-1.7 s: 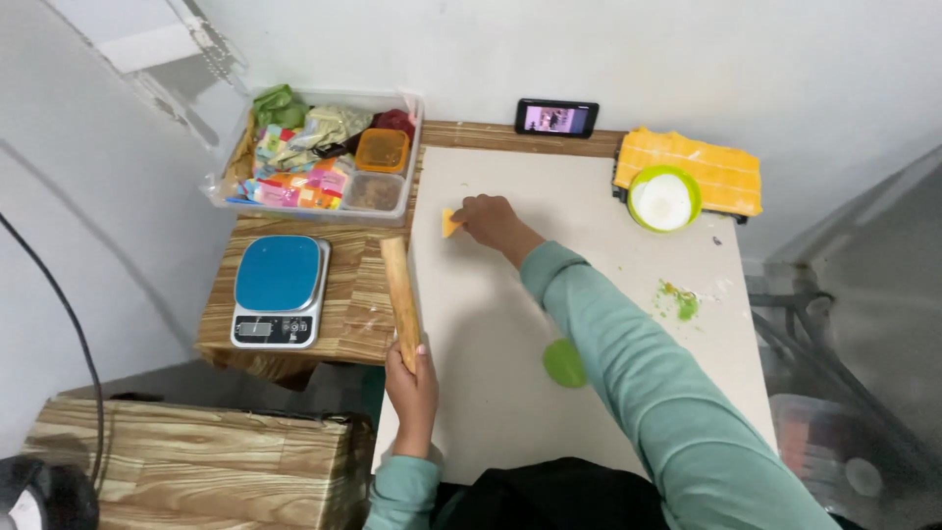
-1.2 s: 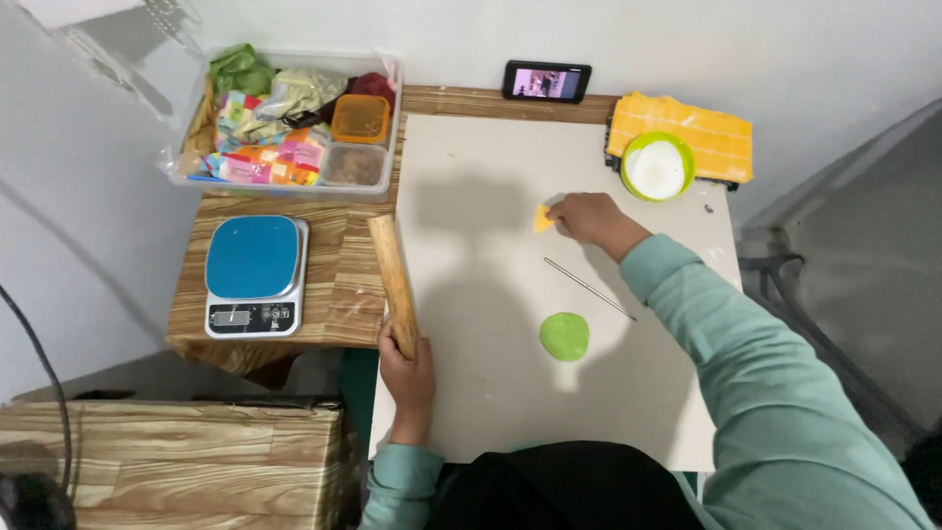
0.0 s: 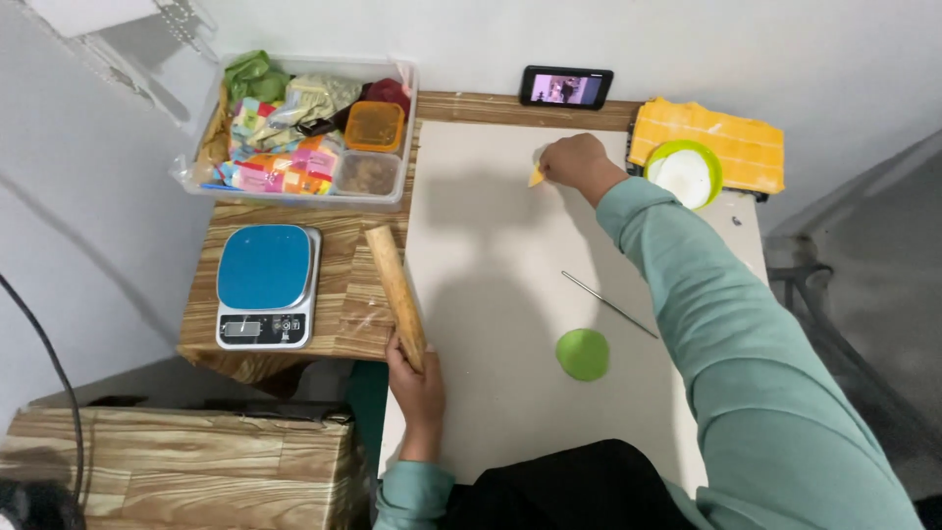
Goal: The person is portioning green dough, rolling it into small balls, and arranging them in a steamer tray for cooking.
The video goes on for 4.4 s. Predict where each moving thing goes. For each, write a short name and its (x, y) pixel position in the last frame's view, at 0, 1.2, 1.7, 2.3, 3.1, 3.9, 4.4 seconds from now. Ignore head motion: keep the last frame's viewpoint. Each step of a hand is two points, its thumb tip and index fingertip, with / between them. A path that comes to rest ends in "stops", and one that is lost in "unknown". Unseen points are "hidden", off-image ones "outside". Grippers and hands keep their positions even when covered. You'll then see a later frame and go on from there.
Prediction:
wooden rolling pin: (399, 300) (637, 235) (702, 130) (724, 133) (709, 125) (667, 213) (625, 289)
yellow plastic scraper: (539, 175) (634, 238) (697, 117) (616, 264) (610, 272) stops
left hand: (428, 346)/(401, 330) (585, 314)/(564, 268) (546, 344)/(531, 315) (582, 359)/(565, 328) (612, 344)/(616, 319) (603, 336)/(598, 323) (580, 313)/(580, 274)
right hand: (551, 169)/(550, 171) (655, 224)/(634, 211) (712, 132)/(706, 120) (627, 278)/(618, 257) (740, 143)/(726, 114) (684, 224)/(673, 202) (642, 301)/(630, 275)

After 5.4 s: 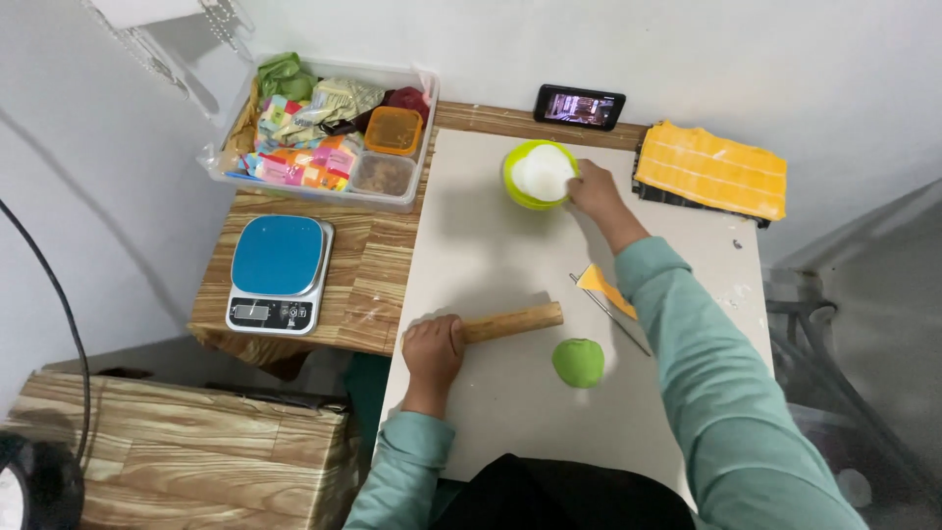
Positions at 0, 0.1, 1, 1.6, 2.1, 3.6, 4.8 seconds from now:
wooden rolling pin: (486, 327) (486, 328) (587, 368) (588, 348) (589, 383) (656, 268) (632, 242)
lime green bowl of white powder: (540, 174) (508, 174) (494, 189) stops
left hand: (458, 323)/(454, 324) (460, 324)/(455, 326) (564, 341)/(553, 309) (558, 313)/(548, 267) (559, 380)/(550, 337) (544, 334)/(534, 348) (543, 335)/(537, 350)
right hand: (574, 181)/(574, 166) (541, 178)/(542, 165) (610, 351)/(612, 324) (611, 318)/(615, 279) (607, 384)/(618, 349) (671, 295)/(677, 274) (627, 281)/(625, 283)

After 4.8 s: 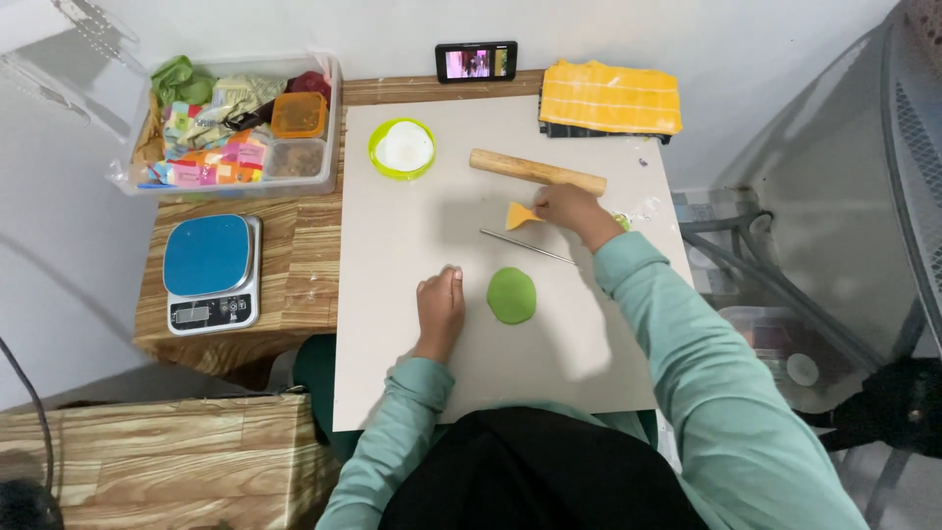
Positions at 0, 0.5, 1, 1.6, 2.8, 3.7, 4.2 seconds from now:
yellow plastic scraper: (530, 216) (641, 246) (523, 202) (590, 230) (584, 288) (573, 298) (543, 294)
thin metal rod: (527, 246) (506, 240) (522, 250) (421, 248) (414, 256) stops
left hand: (459, 271)/(460, 289) (569, 245)/(571, 244) (486, 244)/(492, 240) (395, 281)/(401, 278) (506, 274)/(507, 260) (538, 307)/(513, 270) (538, 322)/(511, 270)
right hand: (537, 210)/(538, 214) (654, 249)/(649, 246) (531, 216)/(526, 197) (590, 237)/(585, 231) (589, 306)/(586, 289) (579, 300)/(574, 301) (540, 290)/(536, 292)

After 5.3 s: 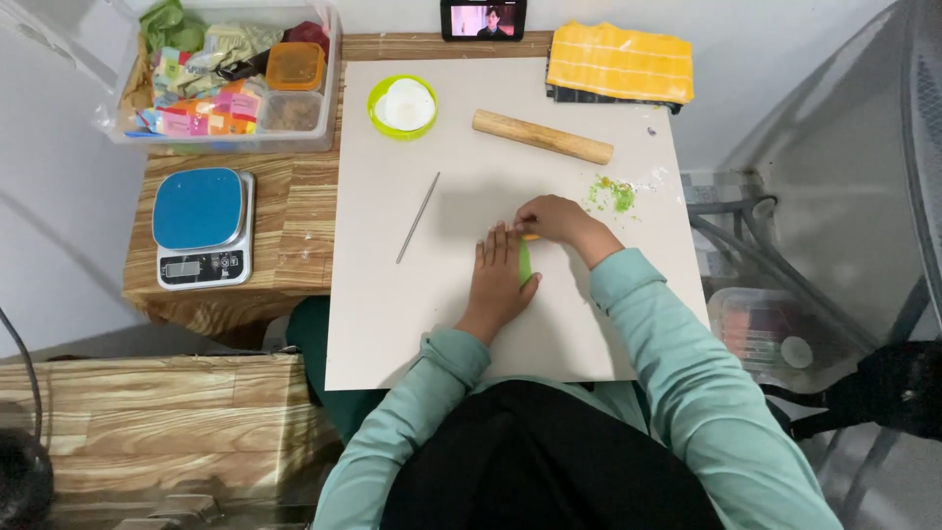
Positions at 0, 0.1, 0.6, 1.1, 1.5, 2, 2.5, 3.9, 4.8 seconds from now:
yellow plastic scraper: (528, 236) (523, 234) (541, 273) (524, 284) (524, 279) (565, 275) (501, 248) (570, 250) (570, 250)
flat green dough piece: (523, 262) (523, 262) (523, 262) (509, 257) (513, 256) (514, 248) (468, 228) (492, 266) (496, 274)
left hand: (539, 277)/(512, 232) (539, 277)/(511, 233) (541, 288)/(513, 233) (516, 293)/(505, 245) (503, 277)/(510, 251) (509, 258)/(516, 247) (455, 231)/(459, 220) (474, 269)/(473, 260) (484, 282)/(478, 258)
right hand: (518, 230)/(518, 232) (515, 228)/(513, 230) (537, 265)/(535, 269) (521, 271)/(517, 261) (534, 269)/(520, 246) (587, 271)/(580, 262) (517, 249)/(512, 249) (506, 264)/(497, 249) (511, 289)/(517, 265)

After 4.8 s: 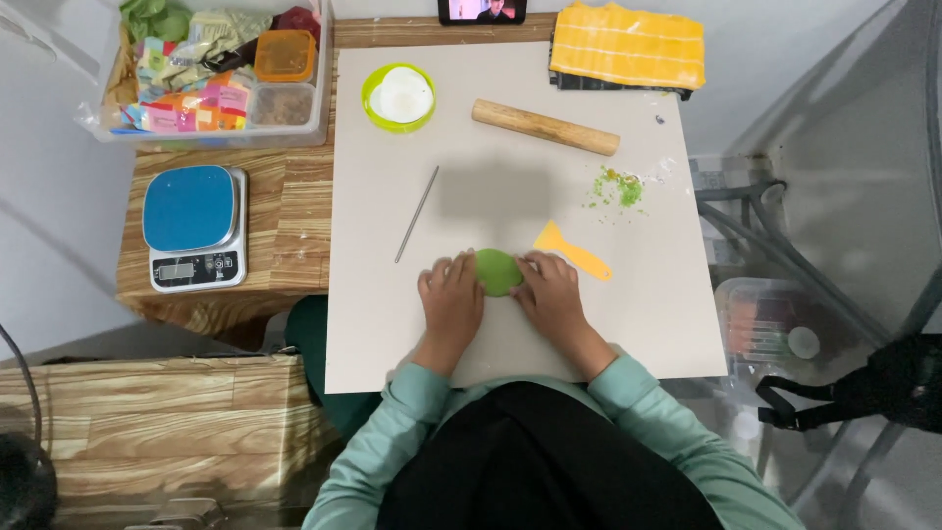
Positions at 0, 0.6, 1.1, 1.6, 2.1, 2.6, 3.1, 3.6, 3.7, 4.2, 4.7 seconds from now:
wooden rolling pin: (545, 127) (545, 127) (545, 127) (542, 127) (490, 269) (487, 276) (483, 286) (485, 252) (485, 251) (486, 286) (485, 248)
left hand: (483, 282)/(476, 256) (487, 271)/(488, 268) (474, 274)/(463, 246) (491, 288)/(472, 256) (460, 237)/(445, 209) (458, 249)/(440, 224) (461, 274)/(433, 242) (457, 212)/(420, 186) (456, 209)/(418, 184) (463, 275)/(432, 243) (460, 208)/(419, 181)
right hand: (511, 287)/(517, 262) (507, 269)/(510, 261) (524, 232)/(522, 221) (559, 155)/(573, 138) (526, 284)/(518, 260) (493, 249)/(503, 215) (490, 275)/(505, 227) (480, 208)/(507, 161) (481, 207)/(509, 160) (500, 271)/(515, 230) (495, 201)/(515, 154)

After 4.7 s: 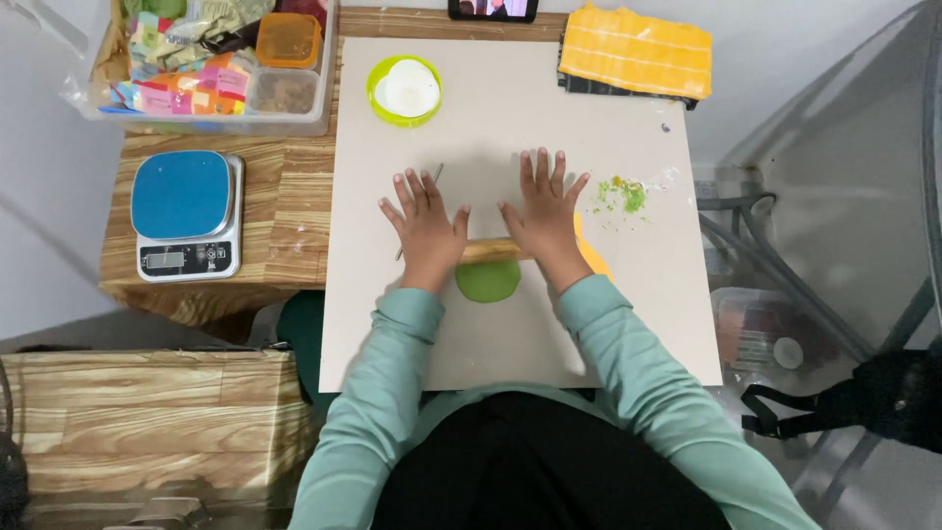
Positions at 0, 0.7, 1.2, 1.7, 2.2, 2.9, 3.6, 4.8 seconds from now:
wooden rolling pin: (490, 250) (489, 291) (490, 249) (489, 291) (493, 271) (498, 296) (506, 164) (513, 171)
yellow plastic scraper: (587, 249) (587, 249) (587, 249) (587, 249) (587, 249) (587, 249) hidden (582, 278)
left hand: (467, 209)/(426, 179) (469, 290)/(433, 253) (462, 209)/(428, 174) (472, 289)/(444, 252) (475, 235)/(446, 208) (473, 303)/(438, 262) (488, 317)/(459, 270) (488, 315)/(453, 274)
right hand: (503, 203)/(526, 157) (510, 285)/(527, 246) (512, 216)/(525, 165) (512, 289)/(521, 254) (510, 238)/(517, 211) (527, 306)/(528, 280) (521, 181)/(533, 160) (600, 268)/(604, 261)

